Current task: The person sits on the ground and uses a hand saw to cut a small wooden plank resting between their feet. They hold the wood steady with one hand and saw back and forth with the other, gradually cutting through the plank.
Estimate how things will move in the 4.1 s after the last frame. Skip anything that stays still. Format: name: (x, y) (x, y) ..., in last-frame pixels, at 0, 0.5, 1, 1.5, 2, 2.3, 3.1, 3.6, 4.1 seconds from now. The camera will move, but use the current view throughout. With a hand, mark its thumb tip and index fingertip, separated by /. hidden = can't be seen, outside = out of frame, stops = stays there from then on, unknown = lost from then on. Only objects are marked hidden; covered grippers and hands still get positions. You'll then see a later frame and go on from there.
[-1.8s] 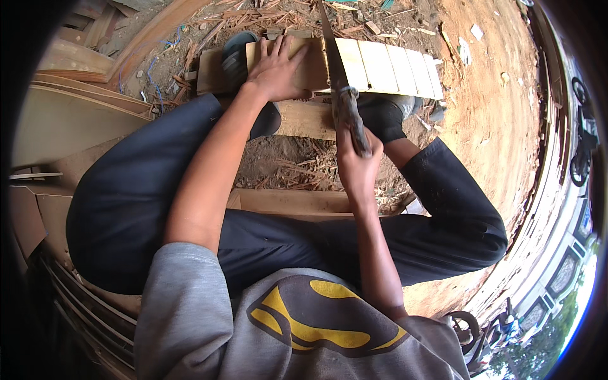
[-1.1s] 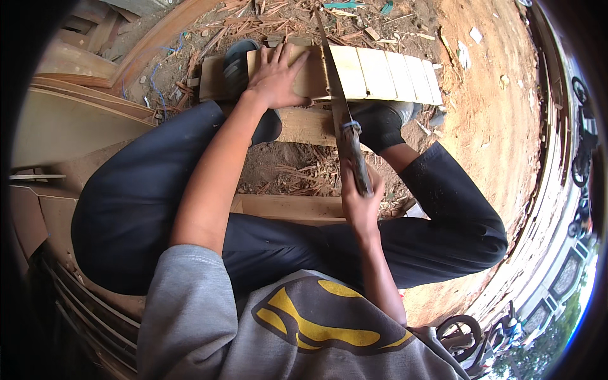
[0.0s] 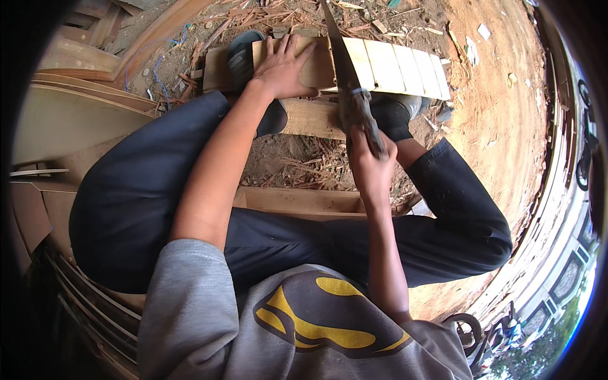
hand saw: (348, 81) (344, 58) (341, 50) (409, 140) (379, 66) (354, 72) (350, 64) (351, 73) (352, 73)
pale wooden plank with saw cuts: (356, 65) (360, 63) (360, 60) (353, 65) (351, 48) (360, 62) stops
left hand: (311, 94)/(310, 41) (311, 93)/(310, 43) (312, 94)/(310, 41) (306, 85)/(312, 49) (310, 57)/(314, 50) (316, 69)/(312, 58) (323, 63)/(329, 42) stops
right hand: (355, 130)/(351, 141) (350, 102)/(346, 120) (346, 89)/(345, 107) (411, 226)/(404, 234) (384, 142)/(379, 144) (362, 132)/(359, 138) (355, 122)/(352, 131) (354, 135)/(351, 142) (354, 131)/(353, 140)

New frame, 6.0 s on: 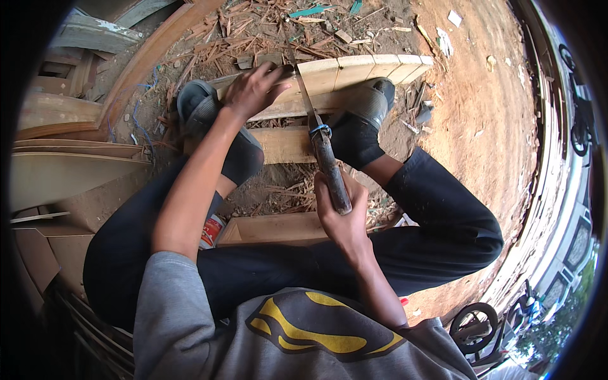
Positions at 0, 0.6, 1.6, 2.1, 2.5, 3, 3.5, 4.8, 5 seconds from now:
hand saw: (313, 116) (318, 120) (327, 141) (319, 113) (314, 107) (322, 120) (330, 138) (313, 101) (319, 124)
left hand: (285, 86)/(282, 73) (288, 88)/(284, 74) (293, 82)/(291, 65) (292, 75)/(289, 55) (291, 73)/(281, 51) (287, 62)/(278, 61) (300, 66)/(282, 62) (286, 63)/(279, 66) (285, 63)/(278, 64)
right hand: (318, 187)/(318, 186) (331, 191)/(330, 195) (344, 212)/(345, 218) (341, 181)/(339, 188) (337, 173)/(337, 182) (347, 192)/(347, 196) (352, 211)/(354, 213) (328, 172)/(329, 184) (339, 193)/(338, 199)

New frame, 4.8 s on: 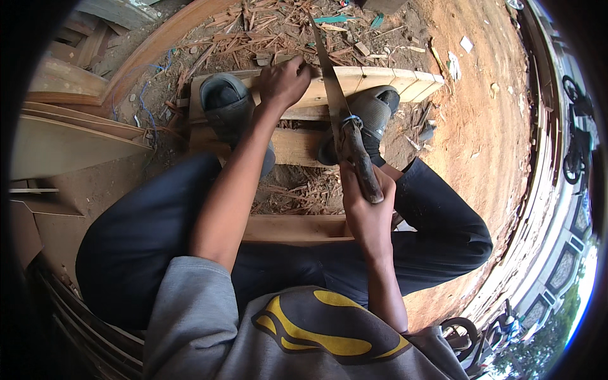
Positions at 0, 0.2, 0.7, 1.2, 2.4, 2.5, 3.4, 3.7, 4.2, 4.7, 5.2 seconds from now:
hand saw: (340, 108) (343, 131) (333, 103) (338, 113) (336, 142) (337, 147) (342, 137) (336, 145) (345, 126) (330, 125) (334, 129)
right hand: (347, 177)/(345, 189) (356, 198)/(352, 204) (344, 165)/(341, 175) (354, 175)/(351, 187) (341, 210)/(341, 224) (336, 213)/(338, 228) (347, 201)/(346, 216) (342, 202)/(341, 218) (352, 186)/(350, 202) (326, 184)/(326, 201) (324, 184)/(324, 200)

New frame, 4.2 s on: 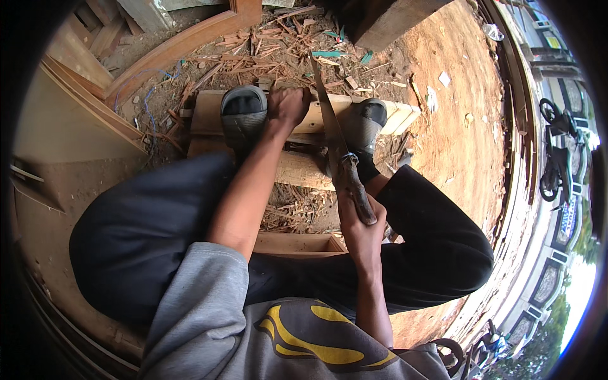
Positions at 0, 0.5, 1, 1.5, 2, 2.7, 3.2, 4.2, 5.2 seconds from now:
hand saw: (336, 141) (324, 140) (327, 144) (327, 136) (330, 131) (343, 133) (337, 132) (343, 158) (343, 129)
pale wooden plank with saw cuts: (336, 111) (332, 118) (333, 120) (331, 114) (335, 112) (324, 119) (322, 118) (328, 120) (326, 121)
left hand: (303, 91)/(299, 99) (296, 96)/(294, 94) (294, 92)/(294, 93) (290, 99)/(288, 102) (291, 100)/(286, 101) (306, 104)/(305, 106) (303, 102)/(303, 103) (296, 104)/(299, 110) (304, 106)/(303, 109)
right hand: (342, 193)/(339, 208) (318, 191)/(318, 208) (316, 192)/(315, 208) (327, 188)/(326, 206) (332, 176)/(332, 195) (356, 177)/(352, 193) (355, 177)/(354, 190) (345, 206)/(341, 218) (346, 164)/(343, 178)

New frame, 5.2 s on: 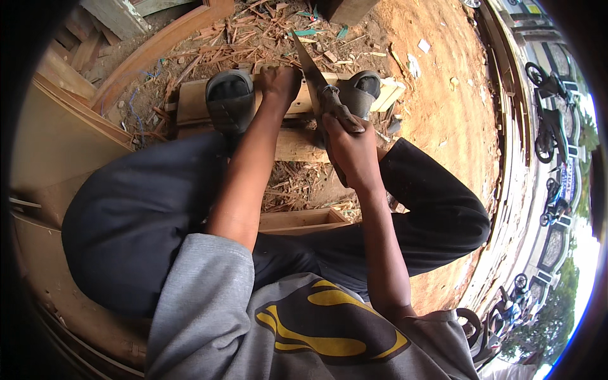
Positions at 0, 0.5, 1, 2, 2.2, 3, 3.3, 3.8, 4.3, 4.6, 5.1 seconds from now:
hand saw: (320, 90) (311, 93) (314, 107) (320, 97) (317, 92) (307, 79) (304, 78) (307, 86) (308, 90) (309, 91) (312, 96)
pale wooden plank with saw cuts: (306, 95) (297, 90) (289, 92) (312, 84) (311, 82) (308, 76) (307, 75) (312, 79) stops
left hand: (282, 83)/(281, 87) (275, 81)/(276, 85) (270, 81)/(269, 85) (272, 88)/(275, 62) (273, 83)/(274, 61) (273, 79)/(269, 63) (270, 78)/(269, 66) (272, 83)/(273, 63) (278, 84)/(275, 63) (288, 84)/(279, 68) (241, 75)/(253, 55)
right hand: (328, 123)/(328, 138) (322, 135)/(324, 154) (331, 150)/(332, 166) (331, 135)/(329, 150) (323, 130)/(323, 147) (306, 115)/(311, 135) (303, 116)/(307, 134) (311, 123)/(310, 139) (313, 132)/(313, 148) (319, 135)/(316, 146) (323, 141)/(321, 154)

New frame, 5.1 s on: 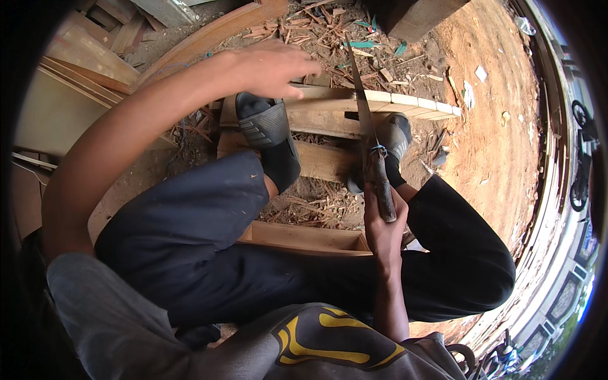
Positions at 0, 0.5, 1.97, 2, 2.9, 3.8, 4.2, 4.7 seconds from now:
hand saw: (368, 133) (367, 125) (373, 122) (373, 122) (380, 148) (367, 122) (370, 124) (388, 144)
left hand: (296, 94)/(311, 72) (244, 157)/(242, 151) (346, 107)/(334, 86) (346, 108)/(332, 87) (349, 111)/(341, 85) (350, 112)/(336, 90) (344, 110)/(336, 90) (339, 102)/(344, 76)
right hand: (370, 185)/(366, 195) (382, 180)/(380, 188) (376, 172)/(370, 179) (377, 174)/(372, 181) (387, 196)/(383, 203) (371, 174)/(369, 182) (372, 180)/(369, 189) (380, 197)/(376, 211)

